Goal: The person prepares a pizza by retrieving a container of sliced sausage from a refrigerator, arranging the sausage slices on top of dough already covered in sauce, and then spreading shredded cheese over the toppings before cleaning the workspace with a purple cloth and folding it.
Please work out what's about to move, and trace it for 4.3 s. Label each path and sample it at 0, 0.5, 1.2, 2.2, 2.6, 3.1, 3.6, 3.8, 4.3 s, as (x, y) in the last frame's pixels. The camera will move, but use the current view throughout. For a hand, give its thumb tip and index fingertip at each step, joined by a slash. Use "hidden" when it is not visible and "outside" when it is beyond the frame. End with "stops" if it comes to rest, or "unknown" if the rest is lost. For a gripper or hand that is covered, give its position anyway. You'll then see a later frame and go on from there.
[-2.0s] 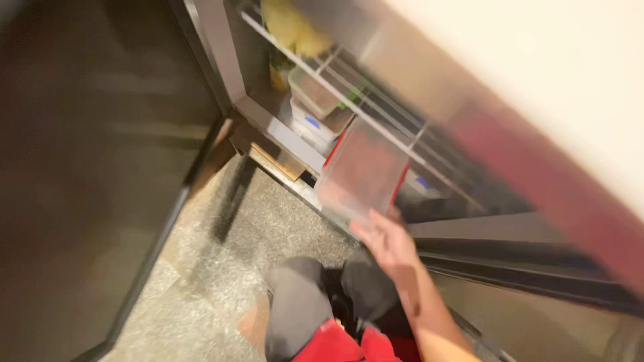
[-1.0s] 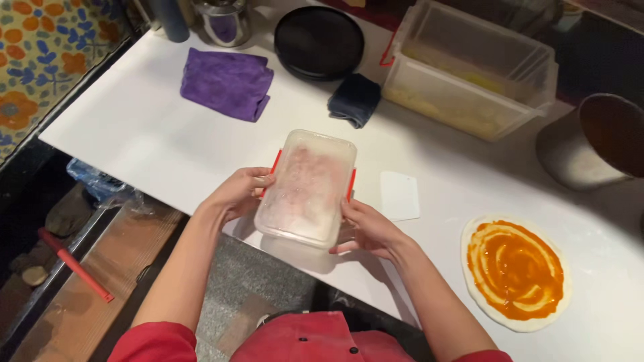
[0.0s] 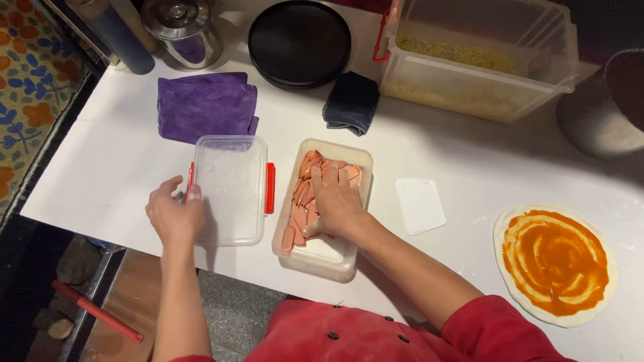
handful of pink sausage slices: hidden hidden hidden (312, 195) (263, 219) (275, 228) (295, 226) (301, 226) (315, 201)
left hand: (194, 189)/(184, 182) (279, 211)/(279, 203) (272, 215)/(277, 204) (300, 172)/(314, 171) (245, 186)/(259, 196) (266, 201)/(276, 200) (290, 195)/(301, 198) (299, 193)/(303, 201) (303, 166)/(314, 166)
right hand: (304, 237)/(315, 171) (322, 174)/(305, 162) (324, 199)/(310, 186) (319, 213)/(308, 187) (309, 191)/(303, 183) (316, 191)/(322, 188) (338, 203)/(323, 184) (334, 203)/(329, 194) (318, 196)/(313, 183)

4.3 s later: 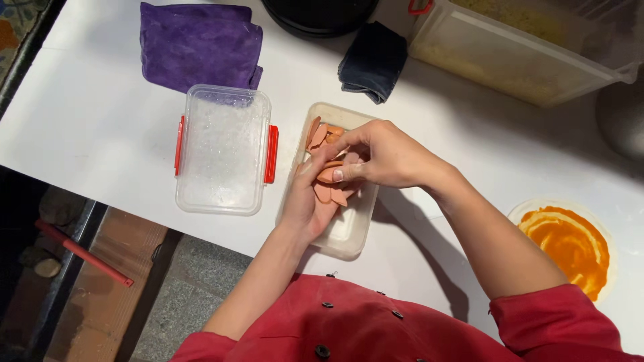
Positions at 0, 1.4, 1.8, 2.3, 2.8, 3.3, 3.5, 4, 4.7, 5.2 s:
handful of pink sausage slices: (331, 184) (578, 258) (586, 255) (582, 255) (557, 283) (545, 284) (543, 281) (580, 282) (602, 293) (632, 299)
left hand: (321, 142)/(333, 142) (578, 256)/(564, 262) (584, 255)/(570, 254) (576, 256)/(569, 260) (555, 270)/(550, 261) (560, 275)/(543, 273) (545, 270)/(536, 264) (597, 286)/(579, 275) (611, 290)/(594, 288) (625, 291)/(618, 287)
right hand: (335, 179)/(331, 163) (598, 240)/(595, 233) (609, 228)/(598, 225) (588, 246)/(582, 243) (567, 259)/(562, 255) (565, 287)/(555, 278) (573, 290)/(563, 281) (591, 289)/(578, 276) (610, 302)/(594, 291) (642, 303)/(627, 291)

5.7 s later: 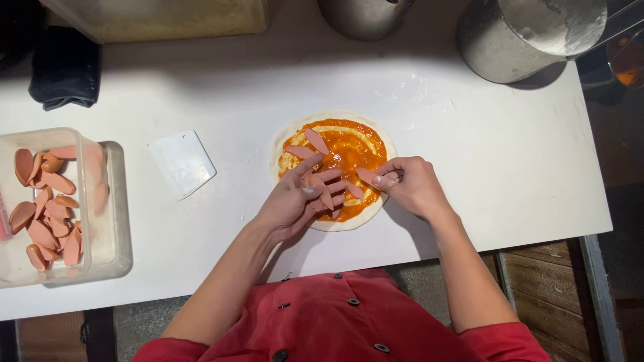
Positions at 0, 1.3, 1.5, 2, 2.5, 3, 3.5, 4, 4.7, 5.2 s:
dark blue cloth: (65, 68) (65, 68) (65, 68) (65, 68) (65, 68) (52, 63) (81, 67) (73, 89) outside outside
handful of pink sausage slices: (320, 191) (329, 158) (326, 150) (312, 137) (318, 142) (325, 164) stops
left hand: (325, 185)/(322, 157) (333, 152)/(329, 154) (326, 147)/(323, 146) (311, 142)/(305, 119) (314, 140)/(313, 129) (89, 96)/(70, 72) (103, 102)/(91, 71) outside outside outside
right hand: (378, 180)/(378, 176) (374, 141)/(374, 148) (372, 134)/(378, 139) (348, 128)/(351, 125) (332, 134)/(340, 126) (297, 142)/(298, 134) (96, 110)/(95, 95) (70, 86)/(71, 77) outside outside

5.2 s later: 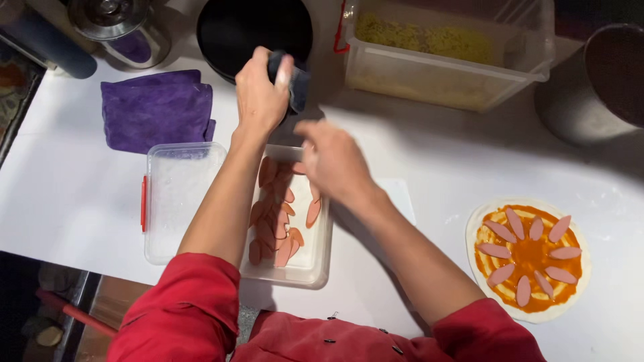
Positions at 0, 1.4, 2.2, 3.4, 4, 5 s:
dark blue cloth: (288, 82) (280, 109) stops
small handful of pink sausage slices: hidden (434, 241) (503, 250) (528, 258) (533, 256) (533, 256)
left hand: (290, 65)/(280, 60) (468, 244)/(465, 235) (535, 256)/(522, 255) (568, 271)/(547, 244) (255, 206)/(253, 192) (229, 188)/(226, 178)
right hand: (309, 150)/(298, 136) (464, 234)/(456, 230) (555, 248)/(551, 242) (547, 282)/(549, 266) (393, 222)/(383, 208) (352, 193)/(353, 188)

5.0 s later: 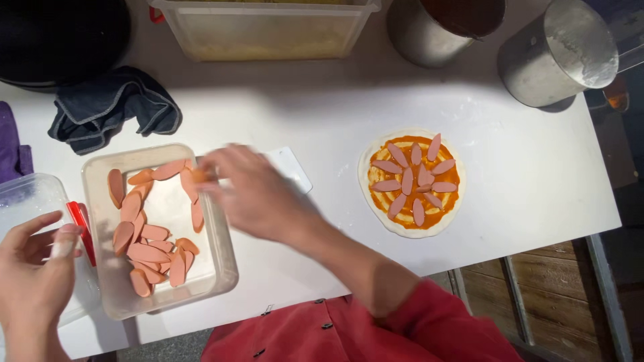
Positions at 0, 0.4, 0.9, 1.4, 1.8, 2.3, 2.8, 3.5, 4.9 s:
clear lid with red clips: (40, 246) (40, 246) (40, 246) (40, 246) (40, 246) (40, 246) (40, 246) outside (157, 233)
purple cloth: (12, 143) (12, 143) (12, 143) (12, 143) (12, 143) (12, 143) (12, 143) (12, 143) outside
sausage end slice: (202, 174) (412, 197) stops
pink sausage slice: hidden hidden hidden hidden (151, 226) (462, 200) (446, 200) (415, 203) (415, 203)
left hand: (68, 226)/(61, 215) (27, 251)/(32, 249) (114, 236)/(110, 223) (108, 260)/(99, 239) (130, 227)/(121, 213) (183, 215)/(177, 201) (86, 255)/(84, 240) outside outside
right hand: (208, 185)/(211, 178) (418, 203)/(413, 189) (384, 206)/(381, 199) (149, 239)/(147, 233) (165, 229)/(166, 223) (456, 197)/(459, 198) (431, 193)/(438, 190) (28, 246)/(47, 209) (171, 189)/(185, 161)

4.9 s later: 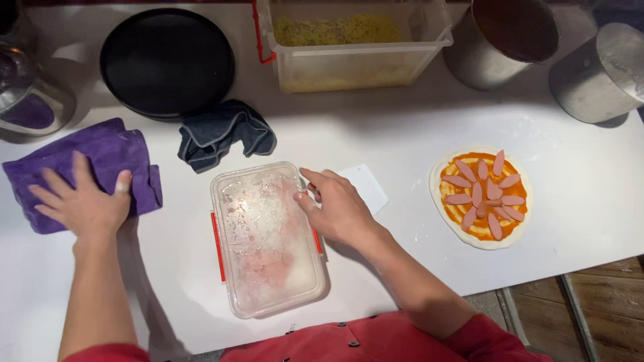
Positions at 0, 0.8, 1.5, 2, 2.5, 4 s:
dark blue cloth: (226, 133) (226, 133) (82, 133) (92, 124) stops
purple cloth: (82, 173) (79, 208) (154, 230) (112, 222) (119, 227) (146, 213)
large clear tub of shredded cheese: (352, 40) (352, 40) (352, 40) (352, 40) (352, 40) (360, 28)
left hand: (120, 170)/(86, 162) (33, 205)/(43, 199) (176, 230)/(152, 214) (58, 216)/(104, 243) (128, 223)/(81, 217) (277, 75)/(268, 68)
right hand: (296, 198)/(300, 175) (120, 211)/(122, 212) (80, 146)/(80, 109) (145, 245)/(123, 245) (326, 20)/(324, 15) (313, 12)/(306, 12)

